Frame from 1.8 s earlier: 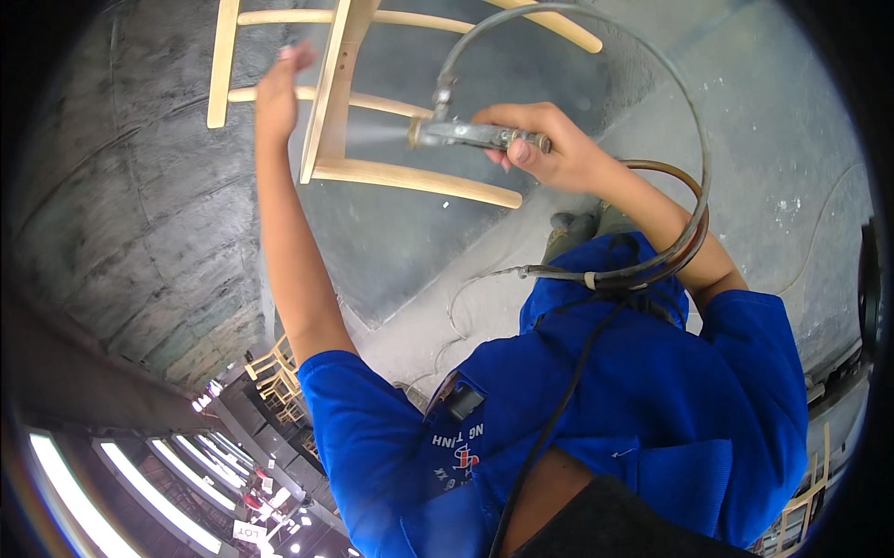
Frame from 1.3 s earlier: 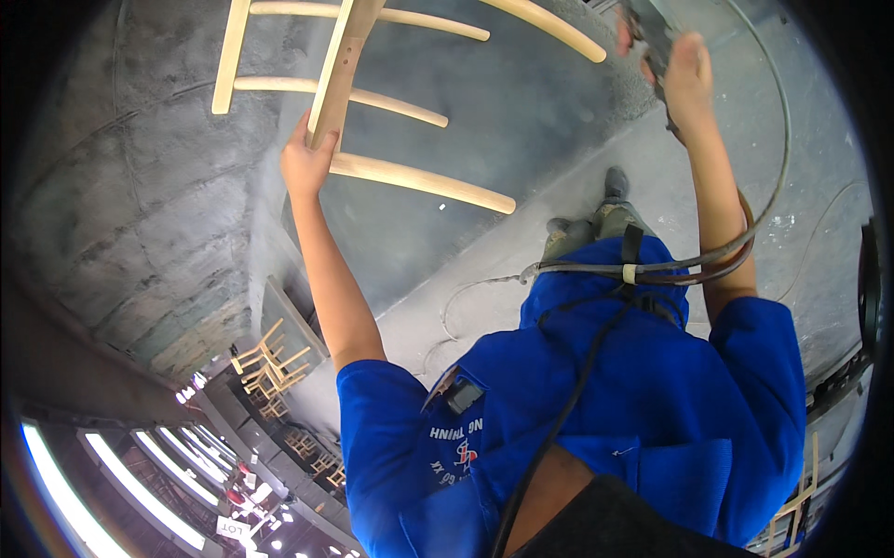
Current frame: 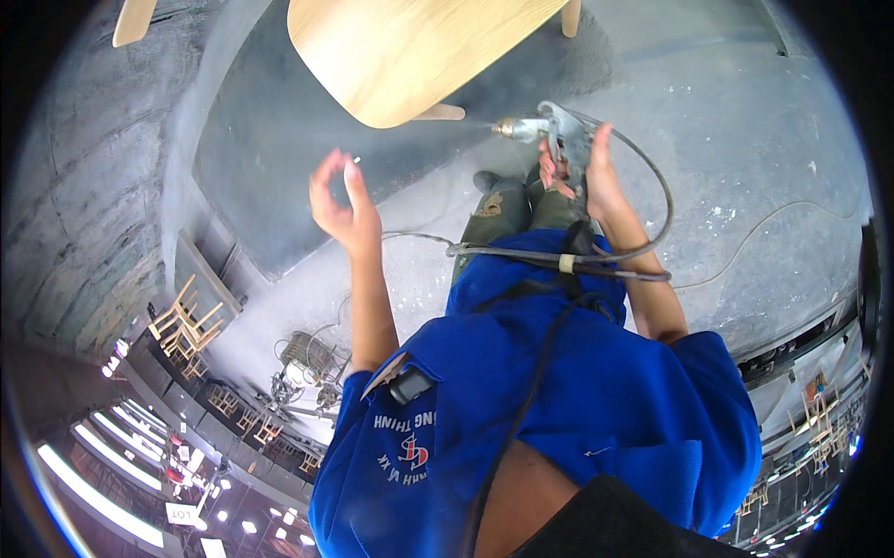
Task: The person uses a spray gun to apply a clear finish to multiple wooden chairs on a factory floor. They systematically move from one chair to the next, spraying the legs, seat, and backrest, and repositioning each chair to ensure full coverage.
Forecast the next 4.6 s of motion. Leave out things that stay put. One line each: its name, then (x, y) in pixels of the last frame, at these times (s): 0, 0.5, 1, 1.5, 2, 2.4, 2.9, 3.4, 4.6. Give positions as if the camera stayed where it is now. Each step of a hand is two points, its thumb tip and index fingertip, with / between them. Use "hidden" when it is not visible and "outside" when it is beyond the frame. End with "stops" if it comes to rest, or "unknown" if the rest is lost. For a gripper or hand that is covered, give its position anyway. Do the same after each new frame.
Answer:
metal spray gun: (553, 128) (528, 145) (402, 182) (332, 262) (235, 133) (273, 136) (115, 164) outside hidden
grey and brown hose bundle: (566, 262) (516, 251) (429, 282) (398, 367) (339, 323) (329, 270) (357, 348) (414, 193) (499, 118)
left hand: (371, 164)/(352, 149) (454, 268)/(450, 258) (391, 284)/(389, 272) (367, 309)/(358, 295) (342, 315)/(332, 302) (328, 311)/(321, 300) (327, 294)/(311, 275) (345, 237)/(330, 209) (388, 182)/(377, 149)
right hand: (606, 122)/(545, 148) (526, 137)/(524, 154) (399, 196)/(417, 183) (331, 276)/(340, 256) (243, 147)/(241, 123) (272, 150)/(286, 129) (126, 183)/(124, 145) outside unknown

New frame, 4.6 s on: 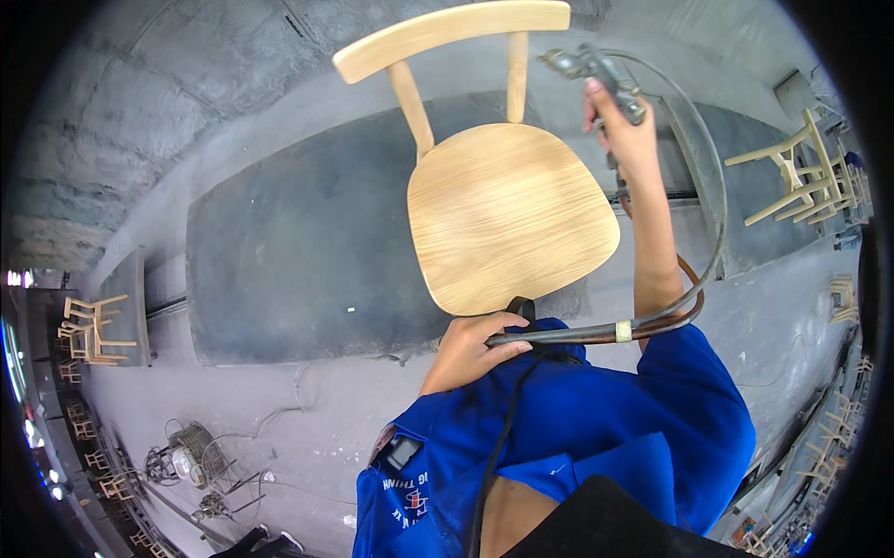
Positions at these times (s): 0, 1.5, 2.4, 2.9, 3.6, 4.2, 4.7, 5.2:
metal spray gun: (598, 73) (742, 84) (525, 192) (568, 236) (555, 293) (689, 304) (567, 360) (546, 428)
grey and brown hose bundle: (615, 332) (603, 342) (637, 285) (537, 373) (519, 378) (526, 378) (584, 402) (596, 468)
left hand: (521, 349)/(519, 322) (451, 345)/(450, 327) (429, 352)/(426, 360) (409, 341)/(405, 348) (422, 345)/(416, 351) (442, 350)/(436, 351) (500, 386)/(498, 372) (526, 455)/(516, 444)
right hand: (589, 82)/(589, 104) (731, 23)/(718, 39) (528, 201)/(531, 222) (562, 246)/(563, 257) (550, 305)/(551, 316) (668, 306)/(660, 319) (587, 377)/(576, 372) (565, 396)/(563, 387)

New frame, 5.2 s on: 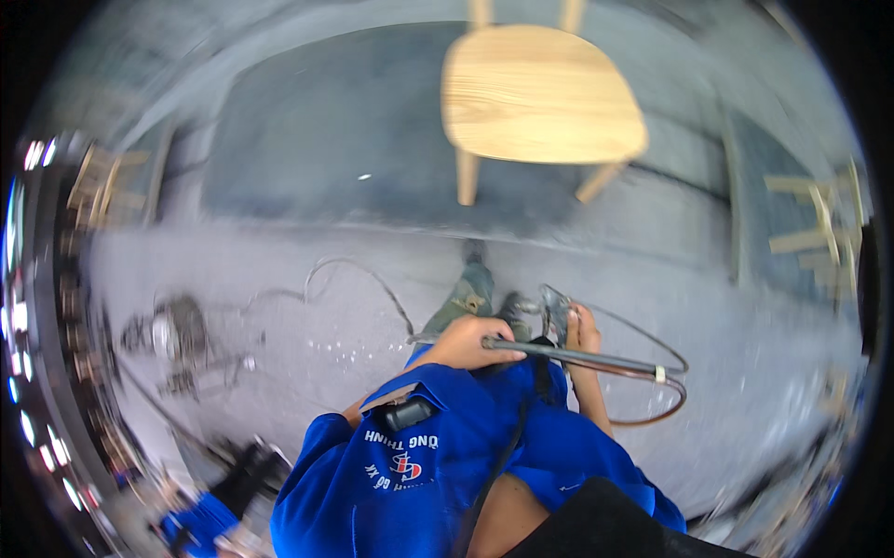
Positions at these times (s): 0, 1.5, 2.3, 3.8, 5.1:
metal spray gun: (556, 310) (149, 506) (114, 451) (102, 423) hidden
grey and brown hose bundle: (615, 364) (172, 500) (119, 441) (106, 419) hidden
black phone-like device: (405, 414) (405, 414) (405, 414) (110, 435) outside
left hand: (516, 359)/(508, 344) (200, 462)/(203, 451) (158, 420)/(161, 423) (217, 425)/(223, 424) (271, 557)/outside
right hand: (573, 312)/(573, 304) (198, 460)/(192, 453) (118, 441)/(121, 446) (108, 427)/(111, 433) outside

